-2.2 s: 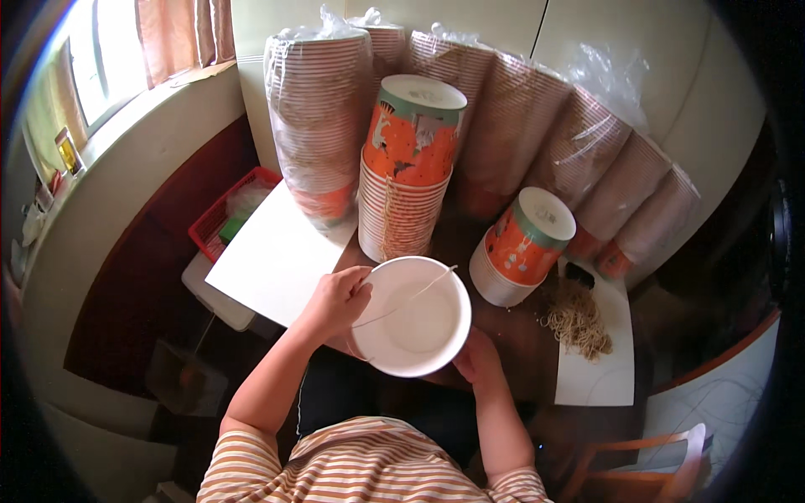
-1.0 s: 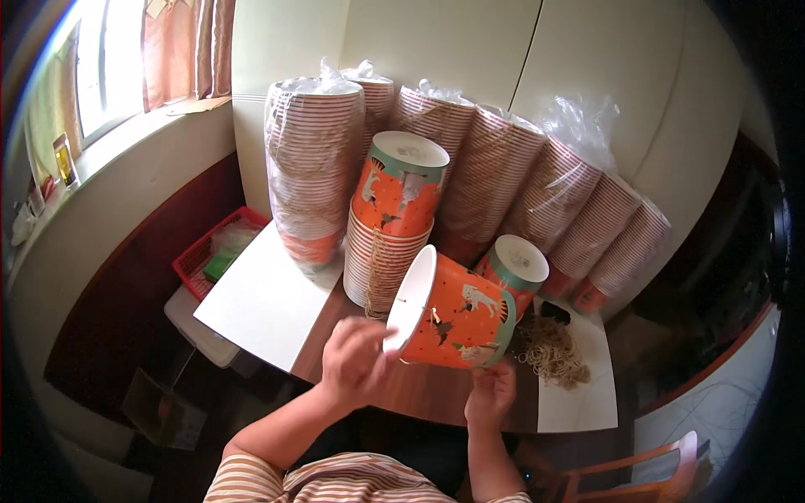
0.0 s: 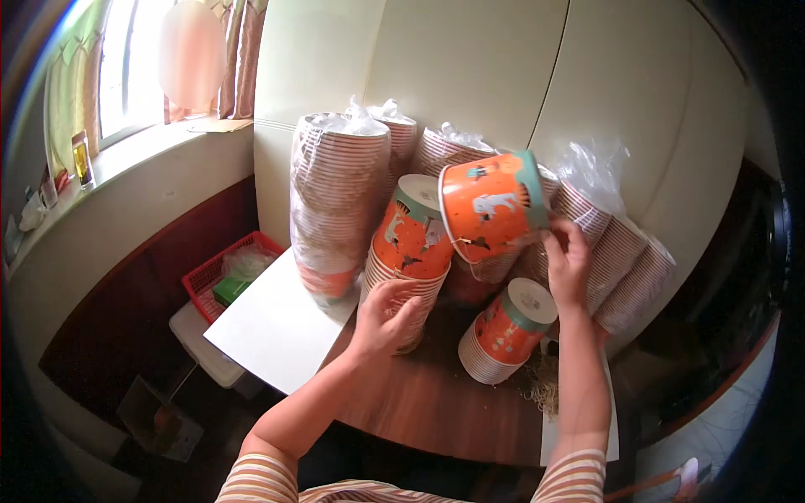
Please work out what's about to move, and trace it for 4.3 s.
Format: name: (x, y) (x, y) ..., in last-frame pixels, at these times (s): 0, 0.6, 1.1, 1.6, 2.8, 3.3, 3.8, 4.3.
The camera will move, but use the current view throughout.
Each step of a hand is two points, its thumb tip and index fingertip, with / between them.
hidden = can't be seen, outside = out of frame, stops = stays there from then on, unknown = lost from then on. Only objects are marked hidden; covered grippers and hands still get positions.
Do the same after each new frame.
orange paper bucket with green base: (493, 206) (423, 215) (419, 219) stops
orange paper bucket with green base: (517, 319) (517, 319) (517, 319) (517, 319) (517, 319) (511, 319) (538, 300) (495, 376)
left hand: (417, 301)/(411, 283) (388, 304)/(378, 281) (399, 308)/(384, 273) (399, 313)/(384, 280) (385, 323)/(372, 295) (417, 401)/(423, 384) (416, 405)/(417, 393) (419, 396)/(421, 383)
right hand: (544, 232)/(546, 224) (455, 198)/(459, 190) (441, 204)/(450, 199) (445, 227)/(452, 211) (465, 297)/(464, 289) (522, 327)/(532, 315) (554, 297)/(565, 290) (538, 398)/(528, 384)

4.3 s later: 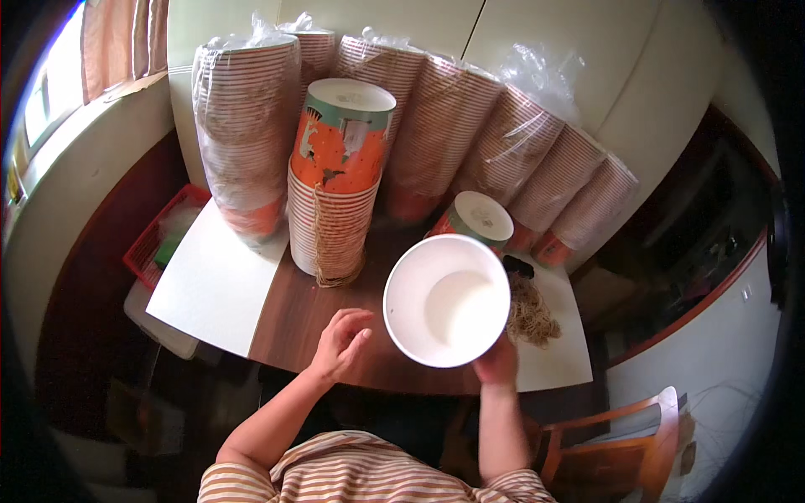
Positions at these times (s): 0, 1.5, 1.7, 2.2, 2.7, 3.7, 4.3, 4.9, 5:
orange paper bucket with green base: (447, 302) (396, 325) stops
piece of tan twine: hidden hidden (535, 284) (562, 270) (461, 355) (441, 378) (417, 402) (409, 396) (409, 400)
left hand: (368, 332)/(368, 316) (332, 309)/(335, 292) (312, 310)/(319, 294) (311, 313)/(322, 297) (432, 363)/(449, 358) (419, 396)/(420, 400) (404, 406)/(404, 403) (396, 404)/(403, 395) (393, 408)/(401, 399)
right hand: (500, 321)/(487, 306) (508, 294)/(508, 294) (562, 253)/(558, 253) (616, 201)/(610, 199) (475, 343)/(471, 341) (461, 363)/(463, 358) (411, 409)/(406, 389) (413, 400)/(414, 393) (414, 404)/(414, 398)

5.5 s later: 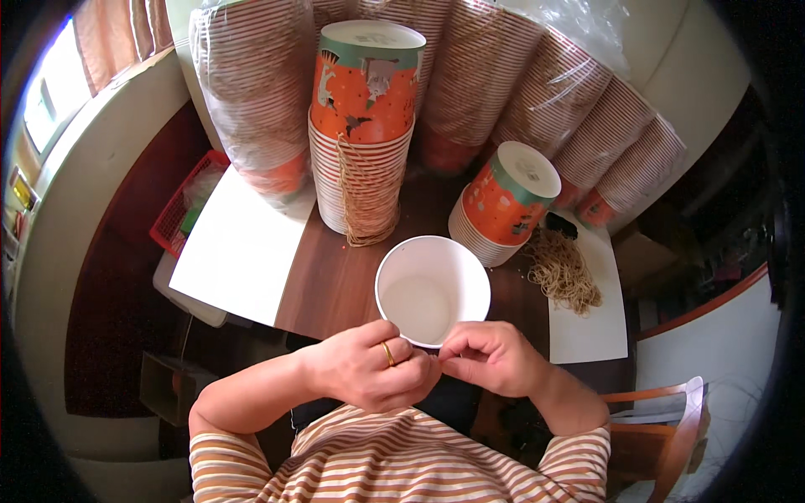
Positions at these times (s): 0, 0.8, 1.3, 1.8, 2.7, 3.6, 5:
orange paper bucket with green base: (431, 290) (439, 301) (440, 304) (439, 305) (439, 303) (447, 283) (420, 267)
piece of tan twine: (438, 358) (441, 352) (403, 279) (401, 279) (413, 288) (413, 329) (417, 321)
left hand: (416, 372)/(431, 365) (390, 283)/(393, 266) (380, 276)/(388, 273) (382, 279)/(388, 275) (375, 292)/(379, 296) (399, 354)/(398, 350) (409, 333)/(413, 337)
right hand: (444, 368)/(442, 364) (428, 267)/(429, 270) (411, 282)/(412, 281) (409, 279)/(411, 277) (433, 308)/(429, 301) (409, 350)/(413, 346) (419, 323)/(416, 320)

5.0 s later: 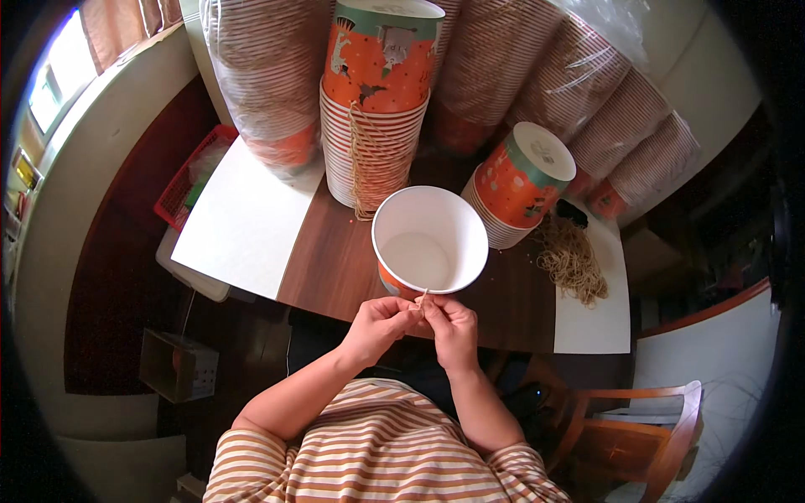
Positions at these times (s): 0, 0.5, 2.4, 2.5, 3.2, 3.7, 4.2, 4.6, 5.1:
left hand: (415, 312)/(418, 316) (410, 312)/(410, 313) (393, 303)/(399, 302) (395, 305)/(400, 302) (407, 310)/(406, 303) (399, 307)/(404, 307) (405, 311)/(406, 317) (399, 318)/(404, 319) (403, 328)/(405, 330)

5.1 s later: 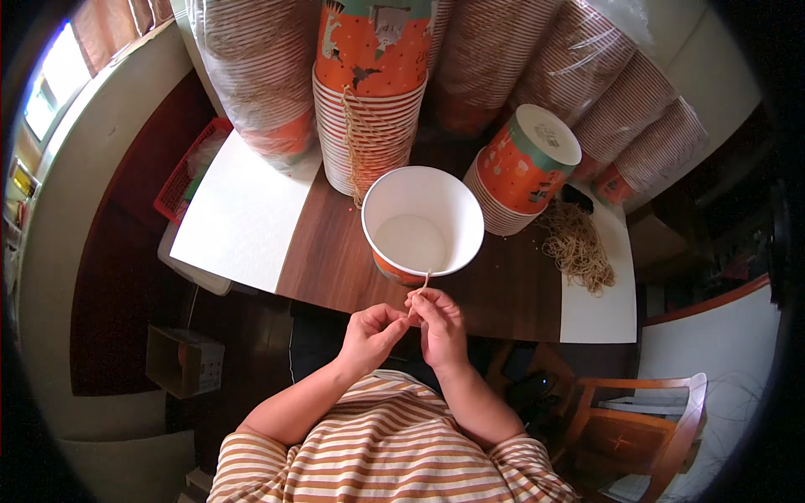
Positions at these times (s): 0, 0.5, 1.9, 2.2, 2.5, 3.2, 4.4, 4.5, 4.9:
orange paper bucket with green base: (421, 225) (422, 222) (413, 210) stops
piece of tan twine: (419, 296) (415, 317) (409, 310) (434, 306) (411, 334) (404, 304) (407, 300) (415, 296) (422, 300)
left hand: (405, 319)/(408, 321) (405, 336)/(406, 340) (381, 344)/(404, 355) (363, 348)/(384, 363) (337, 347)/(341, 362) (377, 314)/(396, 336) (397, 355)/(398, 344) (397, 354)/(399, 344) (408, 304)/(407, 291)
right hand: (418, 297)/(413, 294) (429, 277)/(422, 276) (399, 349)/(415, 316) (405, 354)/(415, 349) (442, 325)/(452, 325) (402, 331)/(399, 324) (414, 345)/(415, 340) (416, 345)/(419, 339) (441, 314)/(444, 312)

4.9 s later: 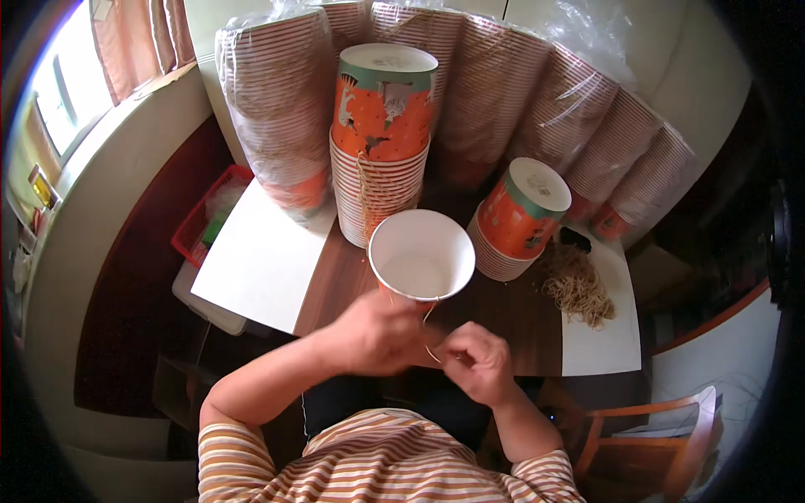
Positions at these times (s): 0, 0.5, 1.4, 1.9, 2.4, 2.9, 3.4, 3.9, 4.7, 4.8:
orange paper bucket with green base: (421, 258) (430, 287) (432, 307) (433, 313) (432, 314) (438, 311) (441, 314) (445, 313) stops
piece of tan twine: (426, 340) (477, 270) (483, 291) (485, 293) (486, 297) (486, 290) (421, 289) (483, 282) stops
left hand: (415, 343)/(413, 332) (390, 252)/(392, 238) (396, 271)/(402, 264) (392, 279)/(400, 274) (397, 279)/(398, 275) (419, 258)/(399, 272) (386, 282)/(394, 286) (386, 280)/(393, 281) (396, 287)/(403, 284) (396, 287)/(403, 284)
right hand: (444, 351)/(446, 349) (469, 265)/(472, 265) (474, 284)/(478, 285) (475, 288)/(481, 291) (478, 291)/(481, 290) (478, 284)/(481, 284) (429, 289)/(431, 287) (418, 284)/(420, 284) stops

